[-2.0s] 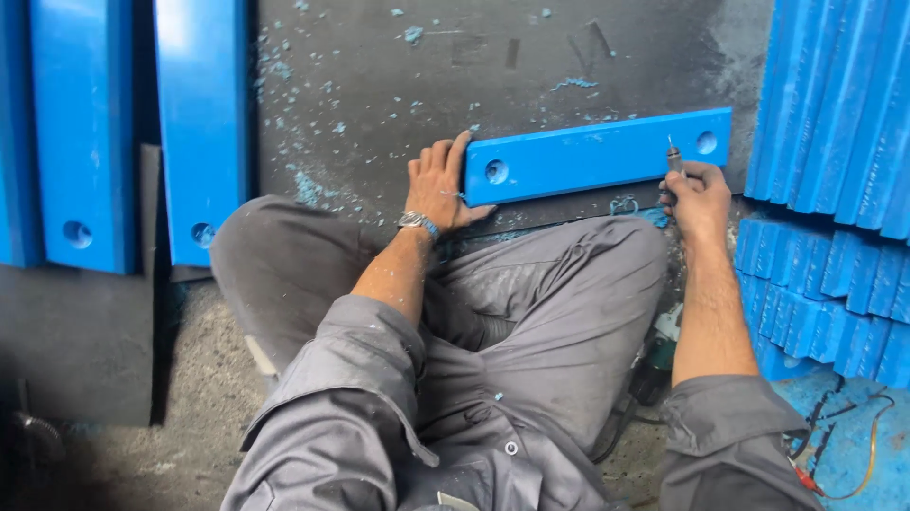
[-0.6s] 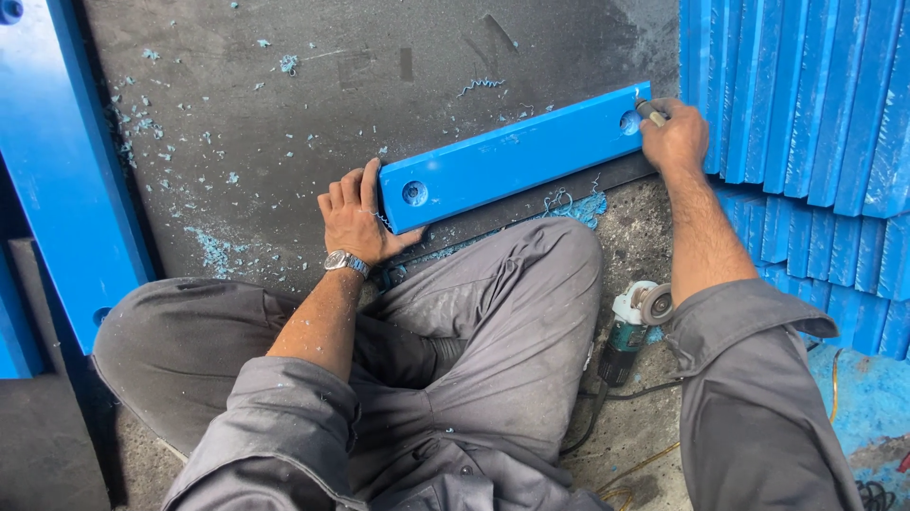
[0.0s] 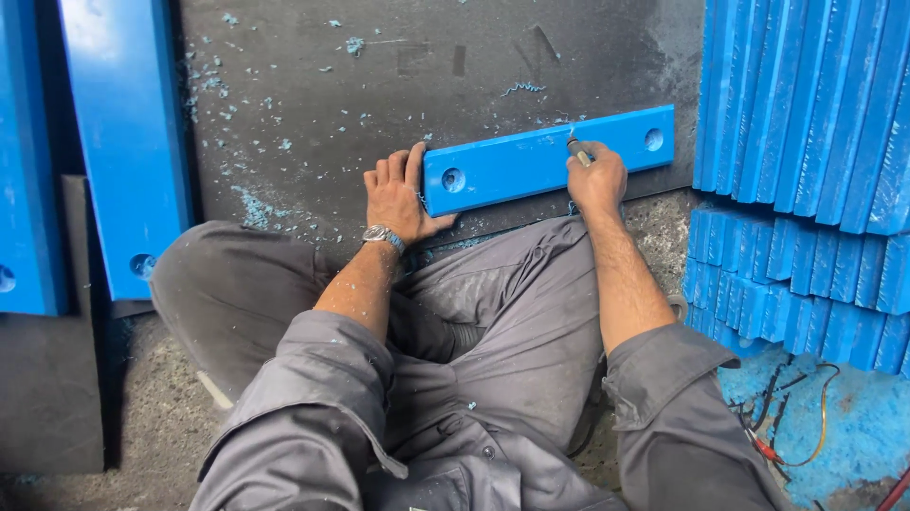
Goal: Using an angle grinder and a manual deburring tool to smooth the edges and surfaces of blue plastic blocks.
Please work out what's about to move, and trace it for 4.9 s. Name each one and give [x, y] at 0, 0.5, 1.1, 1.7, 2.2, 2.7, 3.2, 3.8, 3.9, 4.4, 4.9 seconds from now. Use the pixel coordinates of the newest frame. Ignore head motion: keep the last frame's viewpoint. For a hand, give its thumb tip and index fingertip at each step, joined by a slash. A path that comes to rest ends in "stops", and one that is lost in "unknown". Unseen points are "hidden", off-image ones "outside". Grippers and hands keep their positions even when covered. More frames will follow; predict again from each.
blue plastic block with two holes: [549, 159] [539, 152] [547, 147] [562, 144] [562, 150] [574, 147] [572, 147] [571, 152] [562, 149] [251, 252] [150, 390]
manual deburring tool: [582, 153] [468, 163] [540, 136] [462, 155] [524, 189] [513, 199] [506, 204] [515, 192] [527, 200] [531, 228] [482, 238]
left hand: [454, 219]/[418, 142] [422, 185]/[414, 163] [440, 182]/[430, 164] [426, 187]/[435, 167] [440, 143]/[425, 123] [417, 126]/[411, 138] [425, 126]/[422, 114] [451, 194]/[470, 102] [439, 186]/[462, 89] [243, 272]/[171, 185] [217, 423]/[155, 407]
right hand: [570, 160]/[582, 145] [461, 169]/[471, 154] [533, 141]/[546, 124] [454, 160]/[456, 145] [513, 195]/[519, 181] [504, 201]/[509, 190] [496, 206]/[503, 192] [516, 195]/[511, 196] [532, 195]/[519, 201] [506, 229]/[516, 244] [458, 231]/[462, 235]

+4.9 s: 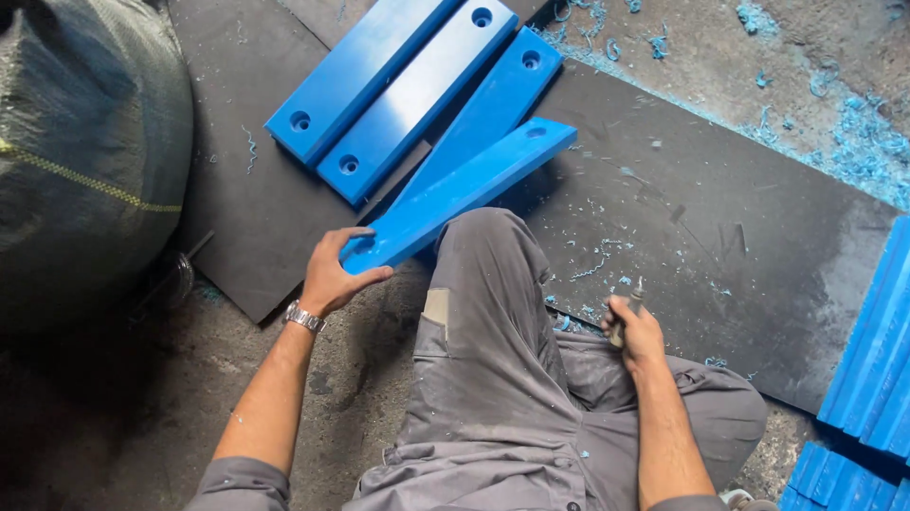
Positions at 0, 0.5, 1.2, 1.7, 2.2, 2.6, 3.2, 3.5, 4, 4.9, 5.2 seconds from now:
blue plastic block with two holes: [462, 194] [452, 189] [408, 75] [415, 58] [412, 53] [419, 51] [431, 48] [465, 35] stops
manual deburring tool: [626, 315] [531, 162] [522, 156] [538, 158] [541, 153] [574, 215] [581, 273] [585, 260] [594, 269] [615, 290] [615, 290]
left hand: [389, 273]/[368, 232] [394, 279]/[374, 243] [369, 178]/[343, 147] [382, 160]/[341, 85] [362, 169]/[339, 92] [365, 161]/[343, 87] [366, 161]/[348, 79] [442, 129]/[429, 68] [688, 262]/[703, 236] [702, 506]/[710, 491] outside/[670, 492]
right hand: [613, 296]/[609, 303] [505, 153]/[513, 173] [494, 150]/[489, 144] [510, 150]/[506, 147] [517, 144]/[510, 139] [558, 201]/[552, 200] [565, 268]/[560, 269] [581, 266]/[593, 257] [605, 244]/[629, 239] outside outside

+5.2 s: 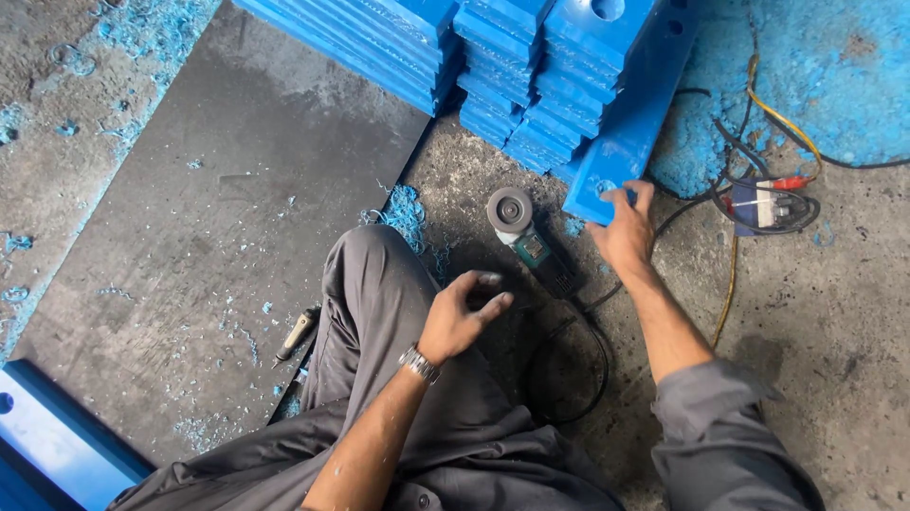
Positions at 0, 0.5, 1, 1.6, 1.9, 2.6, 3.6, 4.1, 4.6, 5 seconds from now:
blue plastic block with two holes: [628, 121] [574, 198] [379, 334] [257, 295] [271, 284] [227, 318] [227, 311] [230, 325] [219, 332] [217, 331]
angle grinder: [529, 243] [529, 243] [529, 243] [529, 243] [529, 243] [542, 236] [467, 188] [323, 223] [347, 207] [345, 207]
left hand: [506, 304]/[494, 285] [530, 281]/[521, 271] [286, 417]/[297, 398] [224, 380]/[242, 371] [230, 370]/[254, 358] [209, 372]/[173, 389] [252, 352]/[213, 339] [253, 359]/[220, 355] [253, 343]/[224, 336] [253, 345]/[225, 337]
right hand: [589, 227]/[606, 199] [591, 236]/[585, 238] [486, 248]/[471, 227] [275, 238]/[307, 246] [288, 238]/[319, 249] [551, 273]/[578, 255] [468, 215]/[477, 198] [328, 232]/[340, 225] [346, 231]/[355, 203] [340, 230]/[350, 201]

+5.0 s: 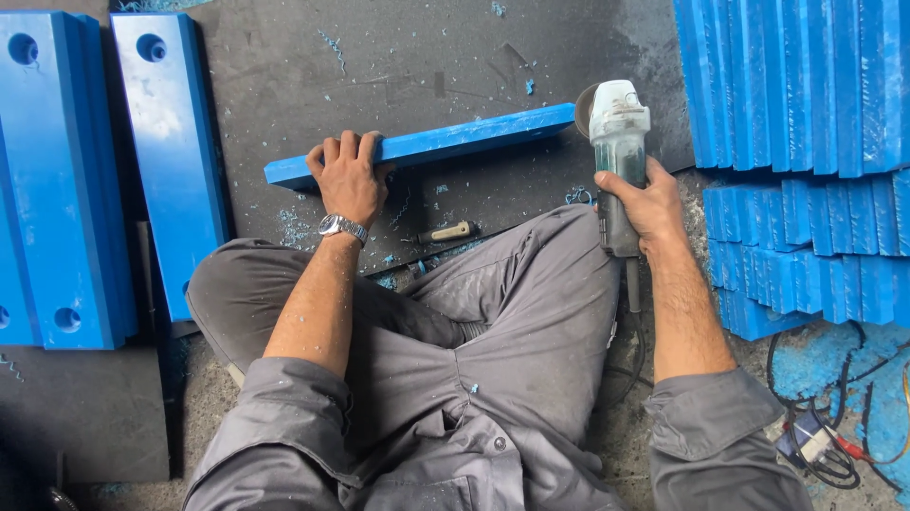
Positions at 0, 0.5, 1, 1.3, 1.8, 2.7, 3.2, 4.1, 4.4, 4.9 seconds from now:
blue plastic block with two holes: [422, 143] [422, 145] [425, 147] [424, 146] [427, 146] [445, 154] [488, 143] [498, 140] [497, 133] [497, 129]
angle grinder: [619, 168] [547, 175] [541, 177] [591, 173] [604, 176] [518, 205] [561, 191] [511, 208] [400, 223] [372, 228]
left hand: [387, 167]/[377, 136] [390, 167]/[378, 136] [390, 169]/[379, 139] [389, 167]/[379, 139] [393, 167]/[381, 138] [337, 186]/[341, 160] [368, 190]/[352, 166] [371, 189]/[355, 158] stops
right hand: [598, 179]/[613, 162] [530, 199]/[553, 163] [527, 198]/[556, 167] [568, 184]/[599, 164] [582, 189]/[602, 173] [504, 222]/[527, 190] [544, 202]/[565, 171] [496, 228]/[526, 181] [398, 251]/[420, 188] [379, 258]/[397, 191]

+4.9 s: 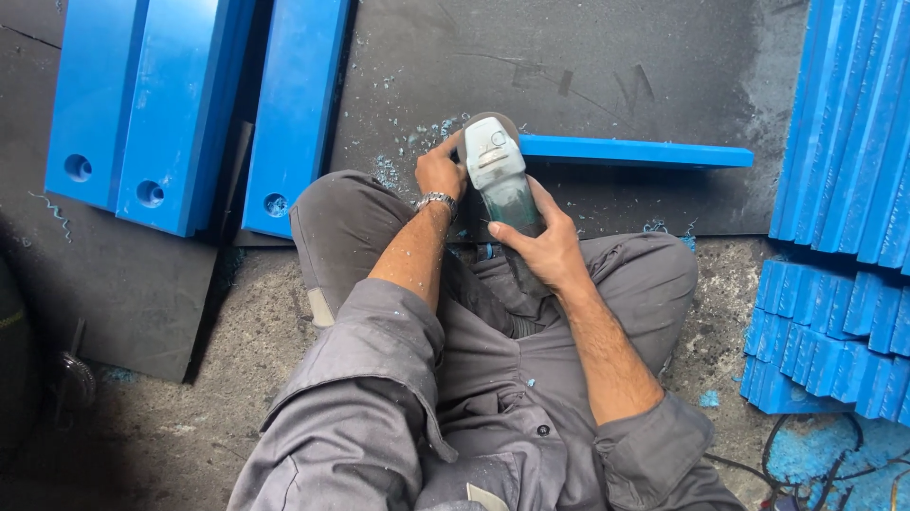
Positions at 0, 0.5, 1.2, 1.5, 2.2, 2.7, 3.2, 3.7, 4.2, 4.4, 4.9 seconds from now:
blue plastic block with two holes: [607, 152] [607, 153] [604, 153] [610, 152] [613, 151] [611, 157] [642, 151] [740, 180] [642, 190] [635, 189] [634, 200]
angle grinder: [506, 199] [525, 208] [642, 215] [530, 199] [578, 201] [749, 220] [857, 293] [806, 371] [773, 376] [759, 363] [742, 351]
left hand: [463, 164]/[459, 129] [463, 166]/[463, 130] [465, 163]/[461, 130] [464, 162]/[462, 127] [501, 164]/[475, 119] [507, 162]/[485, 135] [522, 150]/[507, 123] [685, 188]/[769, 160] [634, 220]/[683, 191] [636, 231]/[668, 201] [632, 238]/[664, 209]
right hand: [492, 229]/[525, 175] [511, 231]/[536, 182] [631, 219]/[647, 195] [521, 215]/[537, 171] [570, 214]/[580, 182] [744, 218]/[740, 206] [834, 302]/[839, 282] [791, 399]/[780, 348] [731, 410]/[742, 359] [714, 396]/[725, 352] [689, 385]/[746, 326]

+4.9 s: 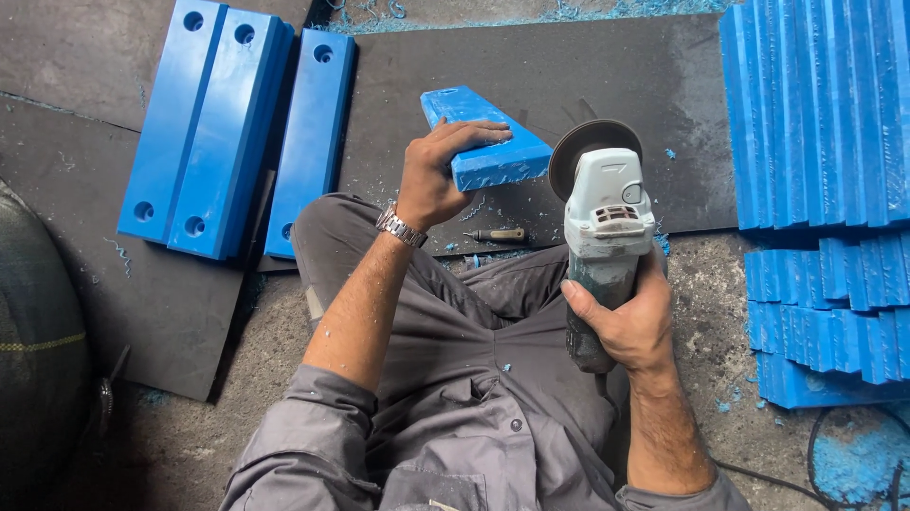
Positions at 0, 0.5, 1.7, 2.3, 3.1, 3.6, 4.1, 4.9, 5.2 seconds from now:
blue plastic block with two holes: [483, 135] [473, 138] [471, 144] [477, 147] [486, 148] [559, 129] [517, 127] [503, 126] [502, 126]
angle grinder: [604, 251] [574, 257] [576, 267] [608, 284] [669, 307] [746, 310] [729, 255] [683, 165] [674, 156]
left hand: [496, 170]/[504, 136] [501, 176]/[504, 141] [507, 190]/[511, 151] [509, 195]/[512, 160] [521, 215]/[522, 170] [576, 141]/[596, 124] [556, 142]/[568, 126] [470, 141]/[457, 118] [466, 137]/[453, 118]
right hand: [566, 287]/[607, 234] [538, 295]/[576, 241] [538, 303]/[573, 252] [574, 316]/[590, 285] [649, 315]/[647, 296] [749, 314]/[731, 295] [721, 258]/[710, 252] [658, 173]/[678, 162] [650, 159]/[665, 155]

